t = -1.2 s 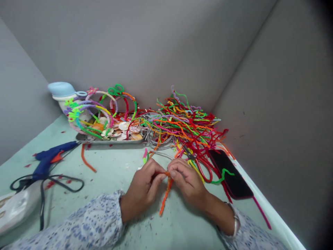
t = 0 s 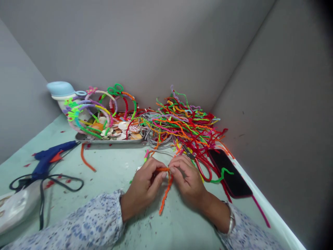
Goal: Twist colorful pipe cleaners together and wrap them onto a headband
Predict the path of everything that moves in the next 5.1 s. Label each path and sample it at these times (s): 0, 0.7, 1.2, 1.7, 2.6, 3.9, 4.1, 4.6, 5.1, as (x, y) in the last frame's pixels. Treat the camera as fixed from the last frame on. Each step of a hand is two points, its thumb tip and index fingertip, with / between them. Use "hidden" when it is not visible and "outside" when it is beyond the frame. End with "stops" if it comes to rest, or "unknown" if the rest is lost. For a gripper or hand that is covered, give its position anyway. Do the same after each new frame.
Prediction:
orange pipe cleaner: (164, 169) (164, 171) (164, 174) (164, 175) (166, 173) (169, 175) (170, 173) (169, 171) (169, 170)
right hand: (173, 168)/(170, 171) (173, 168)/(170, 168) (171, 169)/(168, 169) (171, 167)/(168, 168) (170, 170)/(167, 169) (169, 173)/(170, 173) (167, 175)/(169, 175) (166, 176)/(172, 179) (167, 174)/(171, 177)

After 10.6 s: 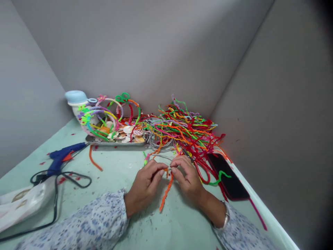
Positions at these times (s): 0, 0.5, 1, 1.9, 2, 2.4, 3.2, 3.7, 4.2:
left hand: (163, 170)/(169, 169) (162, 171)/(166, 175) (163, 169)/(166, 175) (163, 169)/(166, 176) (162, 169)/(165, 176) (164, 169)/(167, 173) stops
right hand: (174, 168)/(172, 169) (174, 169)/(171, 170) (173, 170)/(170, 171) (173, 169)/(169, 170) (172, 170)/(170, 168) (170, 171)/(168, 167) (168, 172)/(169, 171) (169, 171)/(169, 172) (171, 171)/(169, 169)

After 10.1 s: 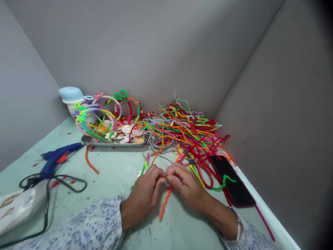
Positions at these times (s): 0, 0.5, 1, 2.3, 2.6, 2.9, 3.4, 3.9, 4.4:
right hand: (168, 175)/(170, 181) (168, 174)/(169, 181) (169, 173)/(170, 180) (171, 177)/(169, 173) (170, 176)/(169, 176) (169, 176)/(171, 177) (168, 177)/(171, 177) (165, 179)/(170, 179) (169, 181)/(168, 175)

